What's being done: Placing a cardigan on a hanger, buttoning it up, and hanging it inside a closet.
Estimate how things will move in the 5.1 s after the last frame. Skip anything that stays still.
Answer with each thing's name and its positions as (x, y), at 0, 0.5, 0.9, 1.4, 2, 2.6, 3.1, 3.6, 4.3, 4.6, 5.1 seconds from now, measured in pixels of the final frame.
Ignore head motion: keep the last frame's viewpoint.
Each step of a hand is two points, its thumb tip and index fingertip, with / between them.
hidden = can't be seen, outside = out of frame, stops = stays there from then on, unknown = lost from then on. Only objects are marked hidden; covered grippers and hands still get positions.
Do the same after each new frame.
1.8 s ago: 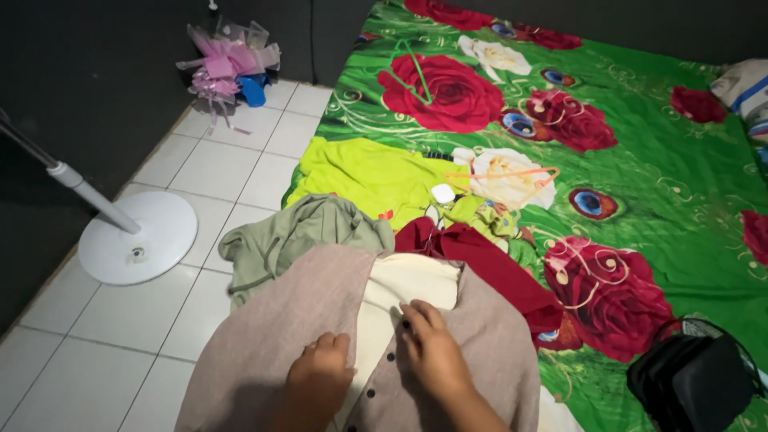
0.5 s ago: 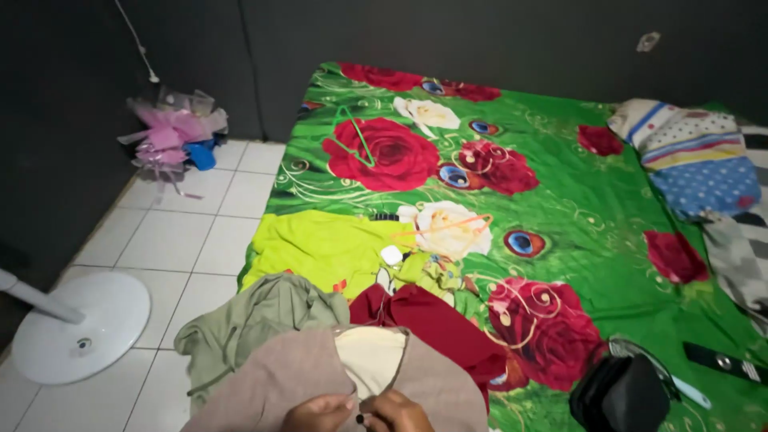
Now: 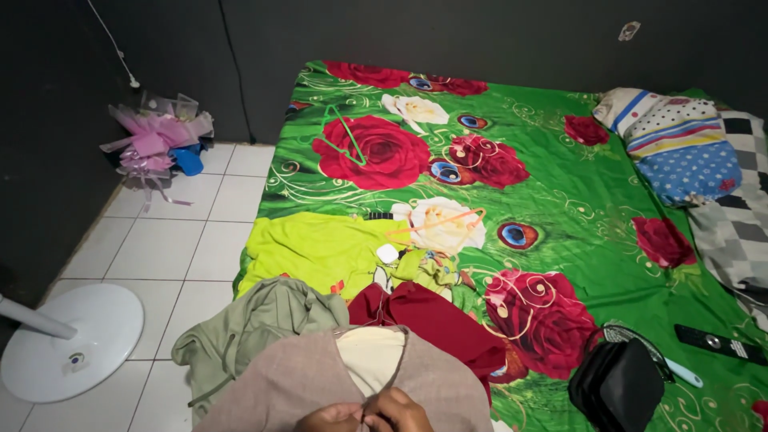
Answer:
taupe cardigan with dark buttons: (348, 398) (353, 401) (345, 416) (340, 413) outside outside outside outside outside outside (344, 421)
right hand: (367, 418)/(372, 414) (368, 425)/(371, 409) (364, 419)/(361, 412) (366, 425)/(367, 416) (367, 408)/(365, 398) (373, 408)/(368, 403) (370, 389)/(372, 389) (367, 396)/(376, 381) outside outside (358, 428)/(359, 431)

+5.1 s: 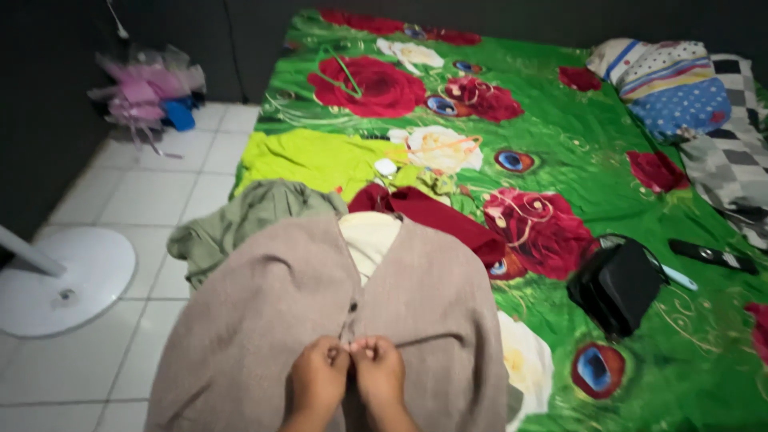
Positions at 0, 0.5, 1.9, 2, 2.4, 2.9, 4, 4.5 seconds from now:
left hand: (343, 349)/(339, 349) (341, 344)/(332, 347) (347, 350)/(345, 346) (348, 348)/(346, 346) (339, 368)/(331, 352) (328, 389)/(322, 375) (327, 393)/(326, 385) (334, 393)/(330, 395)
right hand: (356, 345)/(357, 348) (350, 349)/(351, 349) (362, 345)/(360, 347) (362, 343)/(363, 344) (359, 371)/(367, 352) (342, 390)/(346, 371) (344, 391)/(345, 390) (345, 391)/(345, 386)

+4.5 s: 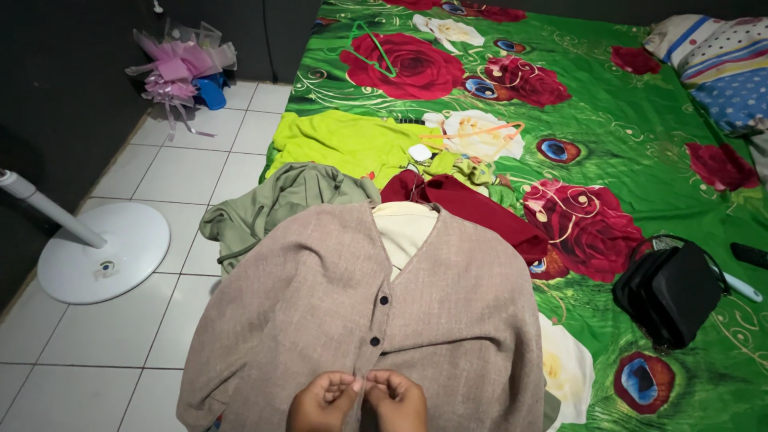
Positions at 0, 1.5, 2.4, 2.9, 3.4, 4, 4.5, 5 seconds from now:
taupe cardigan with dark buttons: (370, 328) (372, 333) (371, 331) (372, 332) (370, 335) (378, 340) (379, 342) (374, 333)
left hand: (357, 386)/(353, 386) (357, 373)/(354, 372) (351, 367)/(350, 363) (355, 368)/(351, 368) (356, 427)/(336, 392) (344, 416)/(341, 403) (348, 431)/(345, 418) (343, 419)/(339, 420)
right hand: (369, 384)/(368, 379) (360, 381)/(372, 372) (363, 369)/(362, 370) (372, 375)/(375, 371) (366, 418)/(359, 407) (357, 417)/(366, 406) outside (356, 430)/(359, 431)

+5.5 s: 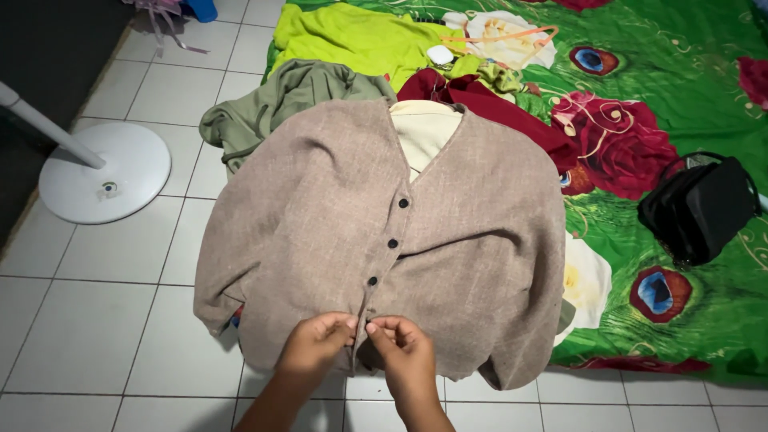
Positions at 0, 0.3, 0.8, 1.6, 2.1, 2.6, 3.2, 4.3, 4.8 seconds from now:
left hand: (351, 324)/(359, 323) (362, 330)/(357, 326) (358, 332)/(353, 328) (356, 317)/(353, 316) (372, 359)/(347, 341) (354, 338)/(345, 337) (323, 319)/(320, 314) (307, 346)/(312, 358) (306, 342)/(311, 356)
right hand: (372, 327)/(371, 325) (371, 326)/(367, 328) (372, 318)/(372, 323) (376, 316)/(385, 317) (376, 359)/(372, 353) (367, 346)/(362, 340) (350, 328)/(360, 329) (435, 385)/(426, 376) (465, 396)/(453, 374)

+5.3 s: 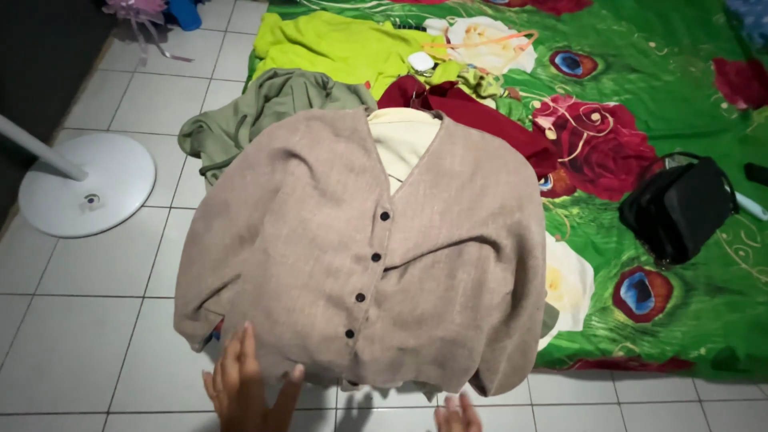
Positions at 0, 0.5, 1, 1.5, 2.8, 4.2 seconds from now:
taupe cardigan with dark buttons: (366, 256) (366, 256) (384, 248) (382, 242) stops
left hand: (296, 369)/(247, 331) outside/(166, 174) (414, 240)/(384, 202) (396, 205)/(390, 209) (402, 203)/(397, 198) (370, 285)/(364, 286)
right hand: (464, 389)/(468, 379) (736, 348)/(725, 310) (425, 227)/(419, 206) (412, 209)/(423, 200) (420, 201)/(420, 191) (388, 291)/(390, 286)

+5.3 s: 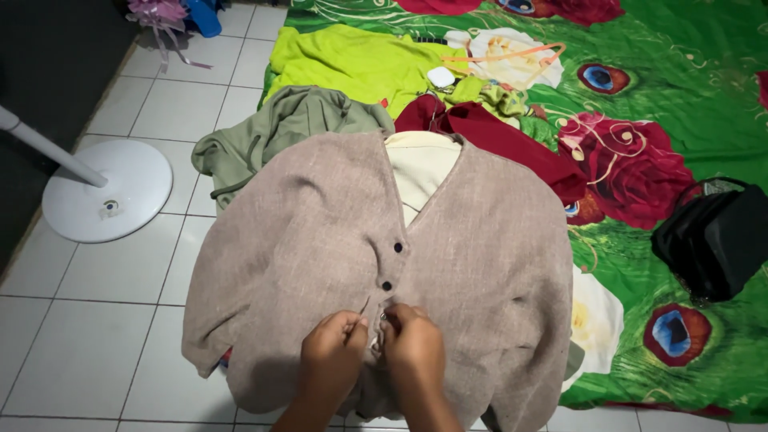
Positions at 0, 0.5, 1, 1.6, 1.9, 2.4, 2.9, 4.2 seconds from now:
left hand: (363, 322)/(362, 321) (364, 328)/(361, 324) (370, 325)/(364, 317) (370, 332)/(367, 322) (370, 333)/(367, 322) (364, 340)/(347, 325) (341, 363)/(337, 359) (348, 363)/(344, 358)
right hand: (384, 322)/(388, 308) (376, 323)/(379, 325) (382, 320)/(382, 320) (380, 322)/(380, 324) (386, 324)/(390, 321) (400, 343)/(403, 335) (362, 370)/(361, 366) (371, 374)/(376, 359)

